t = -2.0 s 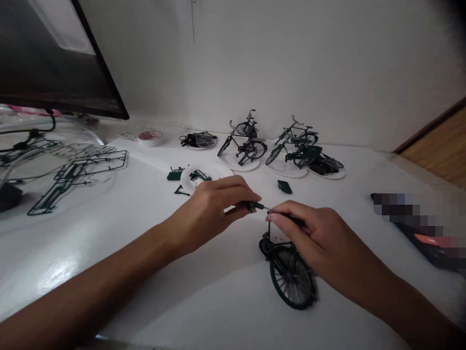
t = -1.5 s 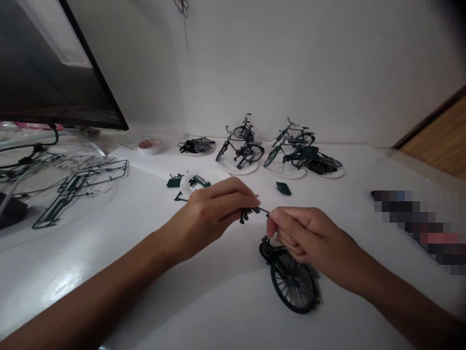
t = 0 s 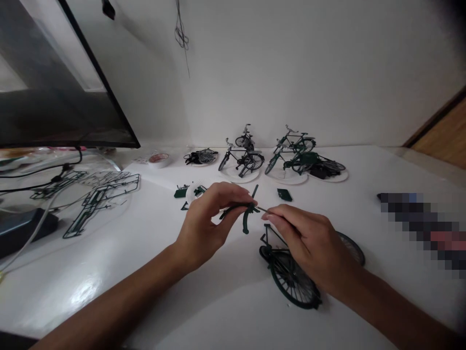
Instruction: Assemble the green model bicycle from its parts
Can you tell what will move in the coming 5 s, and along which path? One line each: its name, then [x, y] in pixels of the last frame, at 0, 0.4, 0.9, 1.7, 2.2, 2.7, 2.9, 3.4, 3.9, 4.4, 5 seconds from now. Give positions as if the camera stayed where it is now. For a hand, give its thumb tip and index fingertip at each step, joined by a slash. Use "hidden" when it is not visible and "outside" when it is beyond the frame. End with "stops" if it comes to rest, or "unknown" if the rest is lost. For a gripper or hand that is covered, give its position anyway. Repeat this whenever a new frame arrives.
green bicycle frame with rear wheel: [282, 264] [282, 264] [282, 264] [282, 264] [282, 264] [282, 264] [282, 264] [282, 264] [282, 264] [282, 264] [286, 275]
green front fork with fender: [249, 209] [250, 212] [252, 210] [253, 211] [252, 210] [259, 217] [260, 218] [259, 214] [256, 211] [235, 198] [231, 197]
small black screwdriver: [272, 215] [267, 216] [265, 216] [266, 217] [266, 215] [270, 221] [271, 223] [267, 215] [282, 221] [312, 202] [302, 218]
left hand: [245, 211]/[247, 196] [245, 214]/[247, 196] [246, 209]/[246, 199] [251, 206]/[248, 195] [251, 205]/[248, 194] [253, 218]/[254, 206] [252, 222]/[259, 209] [253, 215]/[251, 200] [254, 207]/[247, 199] [240, 204]/[241, 195] [234, 193]/[236, 202]
right hand: [270, 217]/[265, 224] [269, 210]/[271, 236] [269, 228]/[266, 235] [272, 226]/[274, 239] [265, 219]/[272, 237] [271, 217]/[289, 249] [269, 211]/[287, 247] [269, 215]/[284, 237] [271, 195]/[281, 231] [307, 200]/[308, 204] [273, 246]/[288, 256]

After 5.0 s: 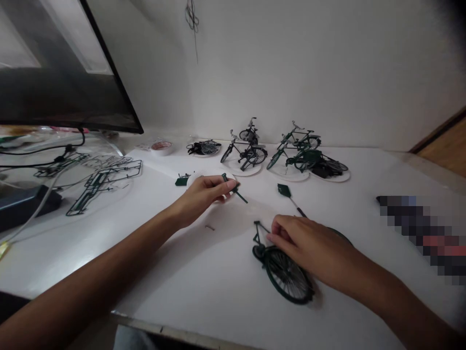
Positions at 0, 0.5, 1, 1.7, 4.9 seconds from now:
green bicycle frame with rear wheel: [280, 263] [284, 239] [283, 241] [282, 238] [270, 258]
green front fork with fender: [232, 188] [229, 180] [242, 192] [247, 198] [255, 222]
left hand: [236, 184]/[237, 193] [231, 174]/[227, 179] [242, 186]/[240, 191] [247, 196]/[243, 198] [145, 176]/[145, 159]
right hand: [270, 237]/[284, 247] [273, 206]/[266, 196] [269, 203]/[259, 203] [270, 201]/[270, 214] [256, 212]/[256, 218]

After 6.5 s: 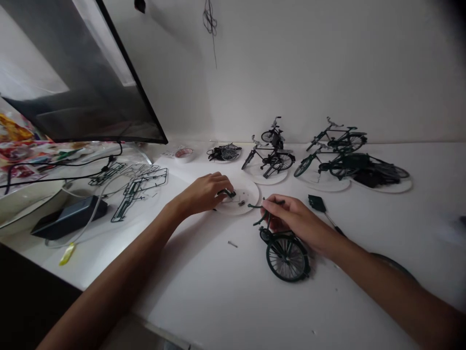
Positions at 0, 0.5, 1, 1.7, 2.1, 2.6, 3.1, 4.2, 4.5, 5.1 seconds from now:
green bicycle frame with rear wheel: [282, 244] [282, 244] [276, 239] [276, 244] [280, 253] outside [424, 250] [289, 259] [289, 264] [289, 265]
green front fork with fender: [261, 212] [261, 210] [258, 209] [255, 213] [256, 217] outside [434, 179] [270, 222] [268, 227] [268, 222]
spoked front wheel: [395, 269] [395, 269] [395, 269] [395, 269] [395, 269] [395, 269] hidden [252, 210] [253, 213] [254, 220]
green two-pronged bicycle part: [228, 193] [219, 186] [199, 198] [216, 217] stops
left hand: [227, 193]/[232, 192] [223, 181]/[232, 180] [207, 189]/[212, 189] [202, 188]/[207, 182] [204, 187]/[210, 183] [307, 250]/[312, 239] [400, 324]/[383, 313] [253, 200]/[250, 209] [257, 203]/[255, 215] [258, 208]/[259, 220]
right hand: [260, 201]/[264, 211] [261, 201]/[264, 210] [260, 200]/[264, 213] [257, 205]/[264, 216] [260, 206]/[266, 217] outside/[438, 183] [424, 169]/[408, 187] [271, 211]/[275, 217] [268, 215]/[268, 219] [267, 217]/[266, 221]

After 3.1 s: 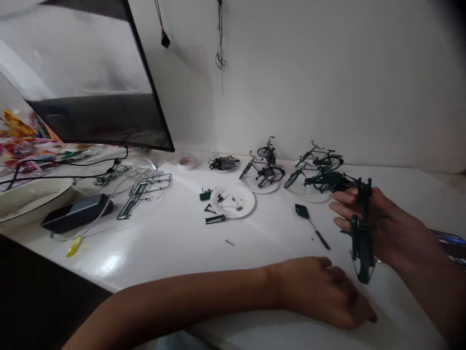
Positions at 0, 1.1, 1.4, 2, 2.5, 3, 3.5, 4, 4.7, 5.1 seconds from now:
green bicycle frame with rear wheel: [363, 239] [275, 248] [275, 251] [275, 252] [275, 252] [277, 253] [277, 254] [279, 259] [289, 276] [288, 270]
green front fork with fender: [364, 191] [261, 220] [260, 224] [260, 220] [259, 219] [262, 223] [261, 221] [259, 227] [262, 242] [263, 240]
spoked front wheel: hidden [248, 212] [248, 214] [249, 220] [249, 220] [251, 221] [249, 221] [247, 229] [251, 246] [251, 242]
left hand: [355, 301]/[346, 297] [249, 203]/[245, 211] [252, 206]/[249, 217] [253, 210]/[252, 221] [254, 213]/[251, 222] [256, 217]/[254, 223] [255, 214]/[253, 222] [218, 194]/[219, 197] [236, 208]/[246, 206] [247, 217]/[253, 216]
right hand: [365, 185]/[357, 198] [263, 213]/[266, 220] [260, 216]/[260, 221] [259, 218]/[258, 223] [259, 219]/[255, 222] [264, 216]/[255, 214] [259, 226]/[255, 213] [260, 229]/[256, 215] [262, 244]/[260, 223] [274, 216]/[271, 216]

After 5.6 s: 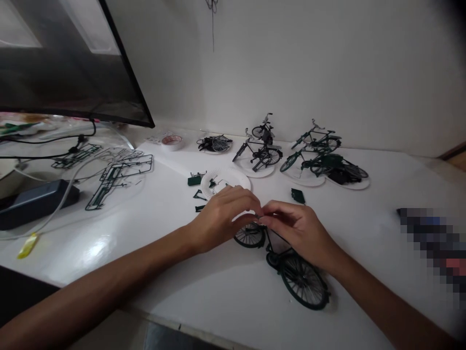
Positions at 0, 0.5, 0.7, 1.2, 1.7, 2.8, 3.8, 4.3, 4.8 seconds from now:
green bicycle frame with rear wheel: [290, 263] [290, 263] [288, 263] [282, 269] [294, 267] [280, 266] [281, 268] [287, 251] [285, 263]
green front fork with fender: [261, 230] [261, 230] [263, 230] [263, 225] [264, 227] [262, 222] [262, 226] [268, 215] [265, 221]
spoked front wheel: [248, 233] [248, 233] [249, 231] [248, 228] [250, 234] [246, 224] [247, 228] [242, 223] [245, 227]
tiny gray metal part: [261, 213] [287, 208] [279, 215] [284, 207] [283, 208] [284, 211] [272, 217] [282, 206] [279, 212]
left hand: [257, 216]/[261, 214] [249, 248]/[256, 212] [249, 246]/[255, 214] [250, 229]/[245, 225] [258, 224]/[253, 223] [264, 227]/[256, 227] [266, 230]/[258, 225] [258, 216]/[258, 212] [260, 224]/[261, 220]
right hand: [261, 216]/[258, 220] [284, 215]/[286, 214] [279, 215]/[283, 215] [281, 211]/[280, 210] [282, 209]/[279, 211] [283, 213]/[280, 213] [273, 221]/[270, 224] [282, 209]/[280, 212] [276, 217]/[275, 221]

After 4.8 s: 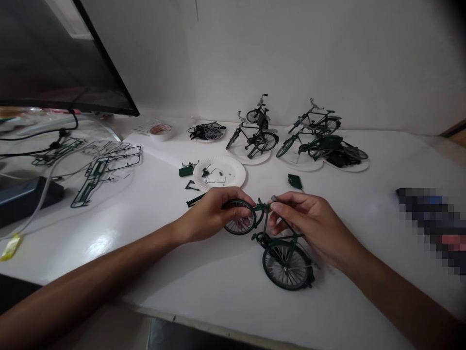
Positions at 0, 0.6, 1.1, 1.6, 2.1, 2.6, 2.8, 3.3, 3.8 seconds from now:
green bicycle frame with rear wheel: [280, 250] [283, 255] [295, 261] [292, 261] [293, 267] [295, 268] [294, 268] [299, 268] [297, 264]
green front fork with fender: [260, 208] [261, 215] [267, 224] [267, 223] [269, 228] [269, 230] [270, 231] [269, 231] [269, 227]
spoked front wheel: [239, 216] [223, 245] [230, 248] [245, 219] [250, 225] [250, 227] [250, 227] [252, 225] [254, 220]
left hand: [254, 211]/[256, 208] [241, 214]/[244, 208] [233, 250]/[230, 232] [252, 210]/[243, 218] [257, 211]/[250, 221] [257, 214]/[251, 222] [258, 214]/[252, 222] [262, 227]/[251, 218] [208, 169]/[211, 168]
right hand: [271, 203]/[270, 208] [267, 211]/[261, 211] [265, 216]/[264, 220] [263, 217]/[261, 221] [262, 221]/[265, 232] [261, 222]/[266, 234] [261, 222]/[265, 234] [262, 223]/[265, 232] [262, 219]/[265, 226]

